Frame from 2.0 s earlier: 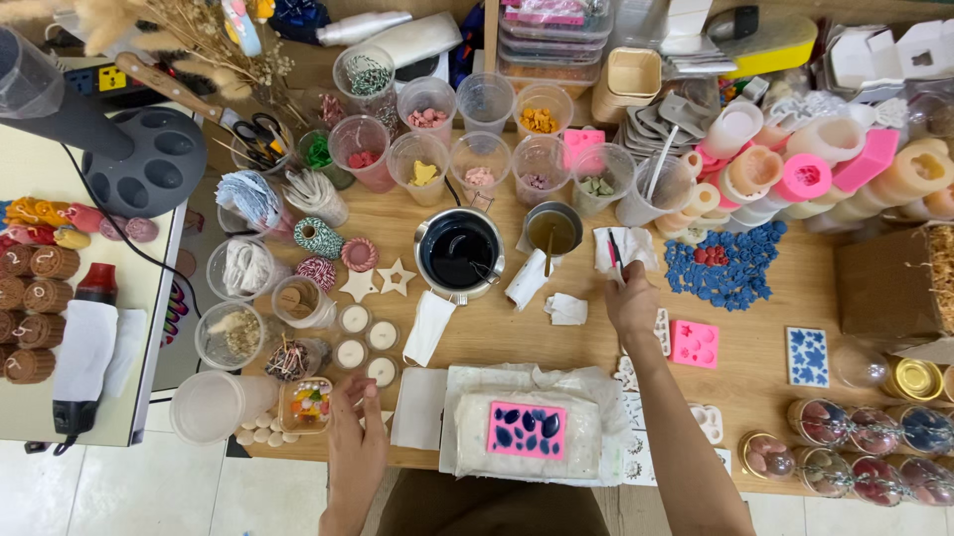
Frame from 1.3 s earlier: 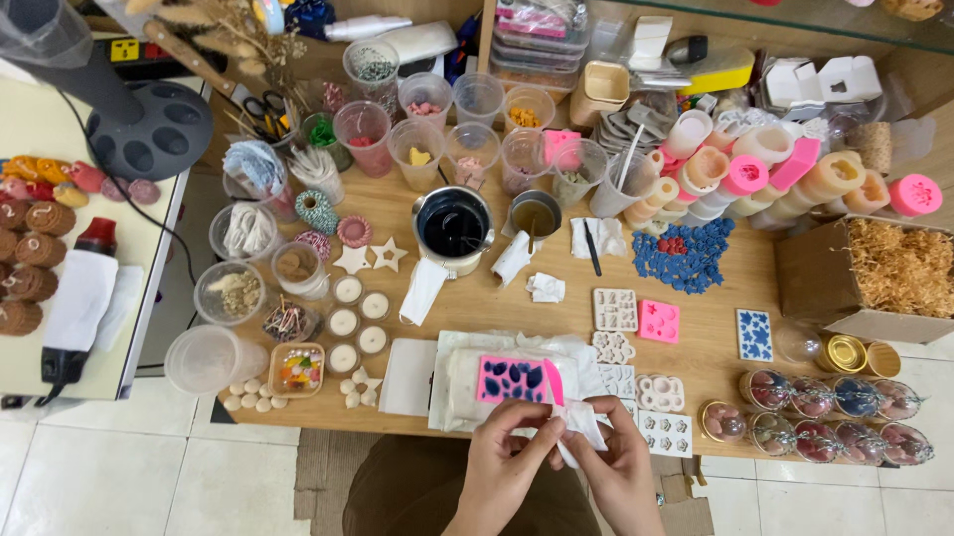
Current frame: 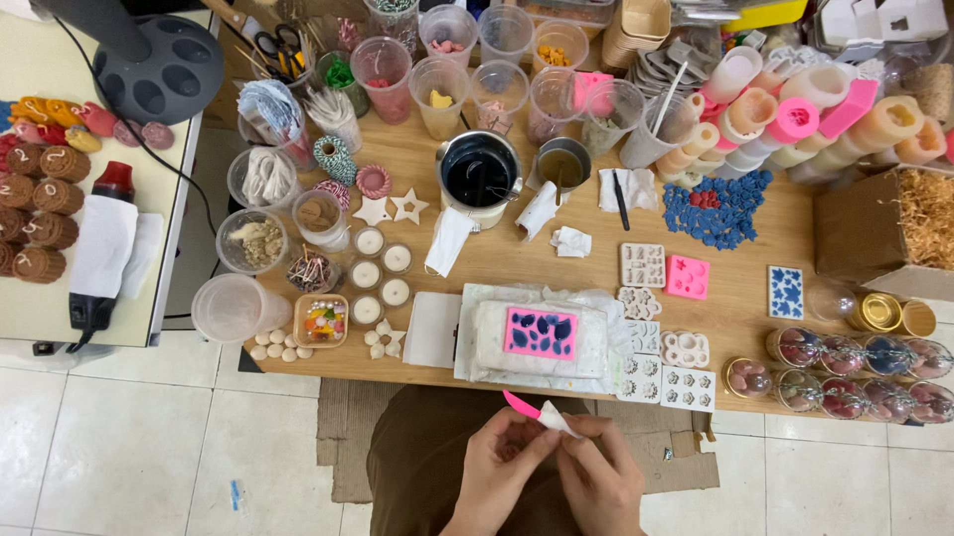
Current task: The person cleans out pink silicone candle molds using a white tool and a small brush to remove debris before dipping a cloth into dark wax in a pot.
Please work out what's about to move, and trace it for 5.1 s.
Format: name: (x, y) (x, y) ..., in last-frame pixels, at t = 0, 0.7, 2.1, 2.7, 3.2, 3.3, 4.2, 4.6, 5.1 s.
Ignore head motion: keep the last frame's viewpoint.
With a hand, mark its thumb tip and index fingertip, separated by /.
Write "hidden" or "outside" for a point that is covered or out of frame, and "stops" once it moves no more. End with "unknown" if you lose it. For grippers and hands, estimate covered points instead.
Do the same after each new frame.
white-handled tool with pink blade: (543, 415) (542, 417) (612, 358) (618, 346) (580, 353) (565, 345) (544, 326) stops
left hand: (553, 437)/(548, 428) (549, 435)/(543, 427) (521, 363)/(515, 288) (510, 354)/(525, 286) (509, 355)/(529, 288) (505, 350)/(521, 288) (504, 353)/(507, 306) stops
right hand: (558, 440)/(567, 443) (567, 435)/(561, 428) (615, 360)/(621, 357) (623, 351)/(629, 347) (583, 361)/(587, 354) (570, 356)/(571, 344) (553, 333)/(550, 320) stops

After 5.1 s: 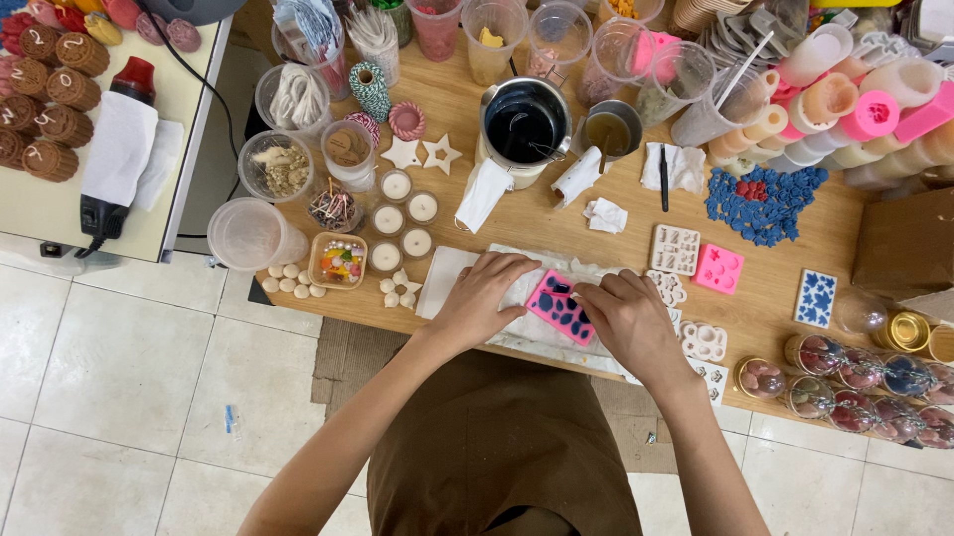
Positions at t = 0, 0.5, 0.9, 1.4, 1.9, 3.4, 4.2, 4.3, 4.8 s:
white-handled tool with pink blade: (575, 295) (575, 295) (595, 284) (586, 284) (584, 285) (574, 153) (689, 222) (700, 243) (648, 296)
left hand: (525, 315)/(535, 264) (526, 313)/(536, 263) (526, 316)/(536, 268) (526, 315)/(540, 279) (527, 315)/(540, 281) (591, 352)/(606, 333) (607, 358)/(612, 302) (609, 354)/(612, 303) (567, 354)/(585, 339)
right hand: (583, 305)/(580, 290) (582, 305)/(580, 291) (591, 293)/(592, 281) (583, 290)/(580, 278) (580, 293)/(576, 279) (591, 175)/(568, 148) (679, 224)/(686, 207) (694, 251)/(701, 236) (648, 302)/(650, 288)

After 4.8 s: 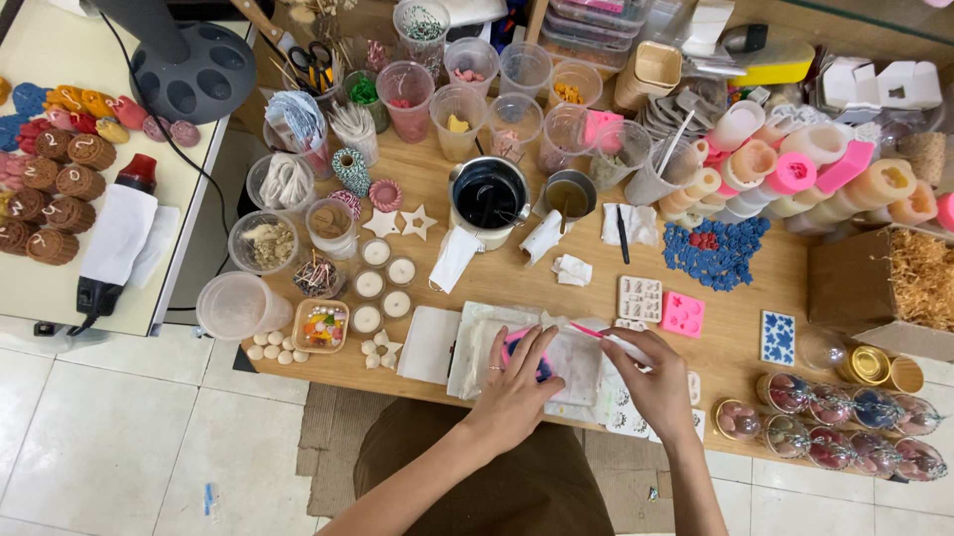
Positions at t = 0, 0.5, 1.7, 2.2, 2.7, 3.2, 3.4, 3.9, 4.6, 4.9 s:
white-handled tool with pink blade: (608, 341) (572, 346) (569, 343) (567, 344) (564, 345) (561, 350) (572, 341) (539, 209) (543, 214) (570, 231)
left hand: (541, 403)/(555, 386) (516, 410)/(491, 347) (510, 405)/(515, 344) (510, 406)/(515, 345) (511, 406)/(515, 344) (510, 407)/(515, 344) (509, 405)/(514, 343) (506, 406)/(510, 339) (508, 403)/(508, 334) (512, 399)/(511, 331)
right hand: (608, 346)/(609, 334) (567, 351)/(564, 340) (561, 347)/(559, 333) (559, 347)/(557, 334) (556, 351)/(553, 339) (557, 357)/(554, 345) (567, 347)/(562, 339) (546, 218)/(538, 199) (555, 230)/(532, 207) (576, 240)/(568, 220)

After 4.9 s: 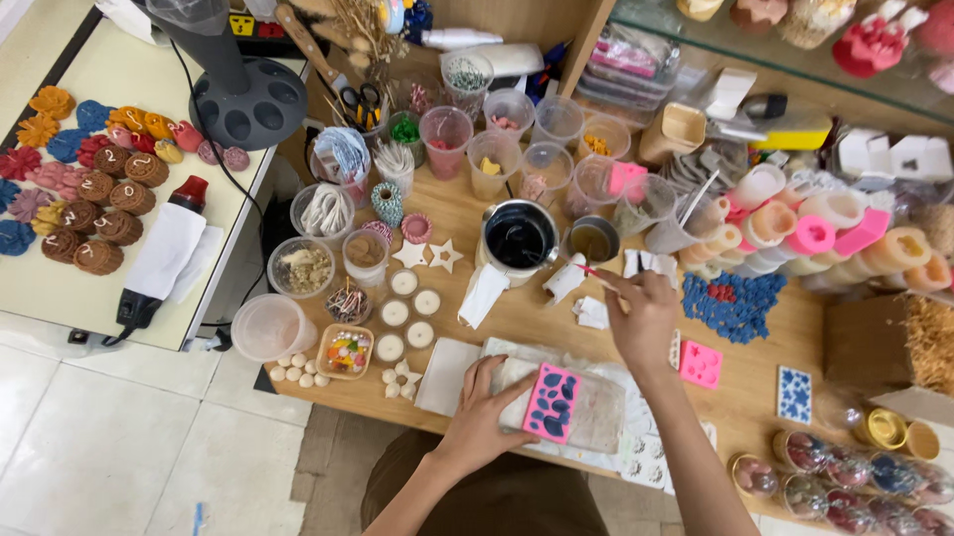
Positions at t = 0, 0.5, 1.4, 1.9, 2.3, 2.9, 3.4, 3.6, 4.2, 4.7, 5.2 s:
pink silicone mold with dark blue wax leaves: (553, 404) (555, 404) (585, 397) stops
white-handled tool with pink blade: (602, 280) (626, 402) (613, 411) (612, 411) (610, 412) (606, 412) (612, 410) (609, 413) stops
left hand: (535, 444)/(538, 374) (537, 440)/(541, 381) (570, 440)/(567, 383) (568, 440)/(566, 381) (569, 440)/(566, 381) (569, 440)/(565, 381) (568, 441)/(565, 382) (567, 441)/(564, 383) (573, 452)/(565, 393) stops
right hand: (608, 289)/(601, 270) (624, 407)/(624, 397) (605, 409)/(606, 399) (602, 404)/(607, 400) (600, 408)/(603, 403) (597, 409)/(599, 402) (602, 408)/(604, 402) (599, 408)/(600, 403) (593, 411)/(595, 407) stops

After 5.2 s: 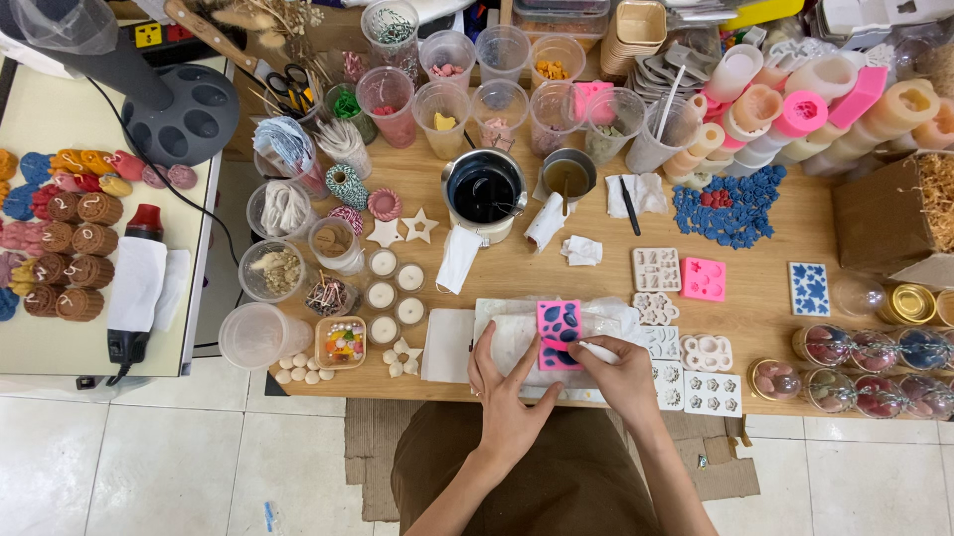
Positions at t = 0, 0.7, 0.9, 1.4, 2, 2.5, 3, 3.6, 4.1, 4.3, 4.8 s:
white-handled tool with pink blade: (586, 350) (573, 205) (553, 170) (546, 177) (642, 294) (624, 359) (607, 359) (607, 358) (606, 362) (606, 363) (612, 305)
left hand: (560, 389)/(543, 338) (533, 268)/(514, 227) (519, 265)/(503, 232) (520, 327)/(501, 287) (564, 393)/(532, 292) (559, 377)/(547, 286) (556, 374)/(543, 288) stops
right hand: (574, 348)/(572, 345) (573, 203)/(566, 203) (542, 173)/(544, 159) (565, 188)/(534, 173) (631, 295)/(629, 285) (614, 358)/(615, 350) (597, 359)/(596, 346) (598, 360)/(595, 347) (594, 363)/(593, 353) (593, 365)/(590, 357) (611, 309)/(602, 303)

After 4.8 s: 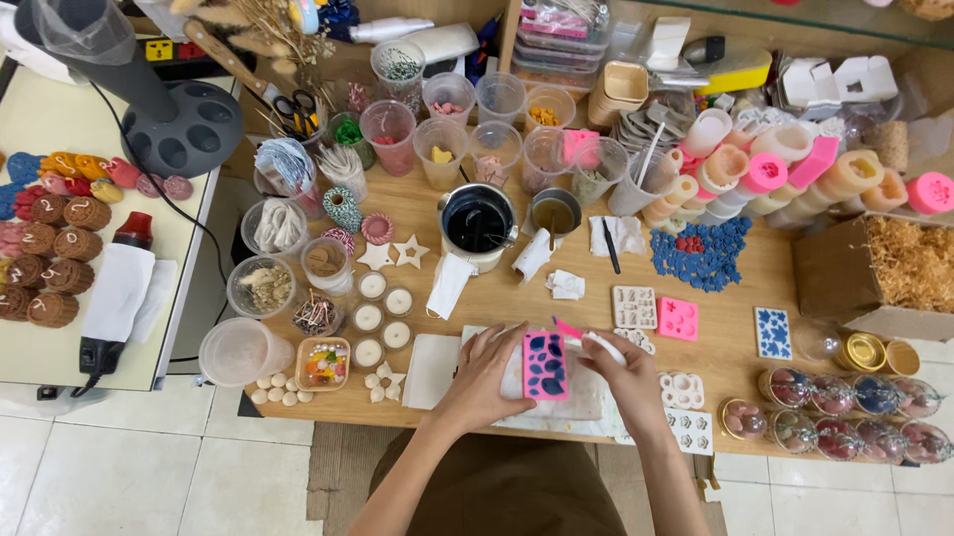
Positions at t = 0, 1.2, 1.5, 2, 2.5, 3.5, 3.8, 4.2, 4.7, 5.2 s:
pink silicone mold with dark blue wax leaves: (544, 366) (539, 364) (540, 366) (548, 370) (551, 391) (544, 386) (543, 385) (542, 383) (549, 379) (549, 379)
white-handled tool with pink blade: (592, 339) (542, 231) (597, 273) (619, 378) (614, 379) (593, 375) (579, 366) (624, 358) (621, 391) (640, 400)
left hand: (533, 409)/(524, 324) (529, 409)/(521, 326) (530, 410)/(522, 327) (537, 416)/(529, 330) (536, 434)/(515, 354) (535, 413)/(499, 351) (530, 412)/(501, 353) (540, 408)/(519, 361) (580, 407)/(578, 382) (571, 408)/(567, 403)
right hand: (591, 343)/(583, 337) (555, 241)/(534, 224) (586, 279)/(588, 262) (610, 380)/(608, 370) (606, 380)/(606, 373) (584, 376)/(578, 367) (564, 369)/(563, 361) (630, 355)/(637, 373) (630, 394)/(626, 403) (647, 404)/(644, 418)

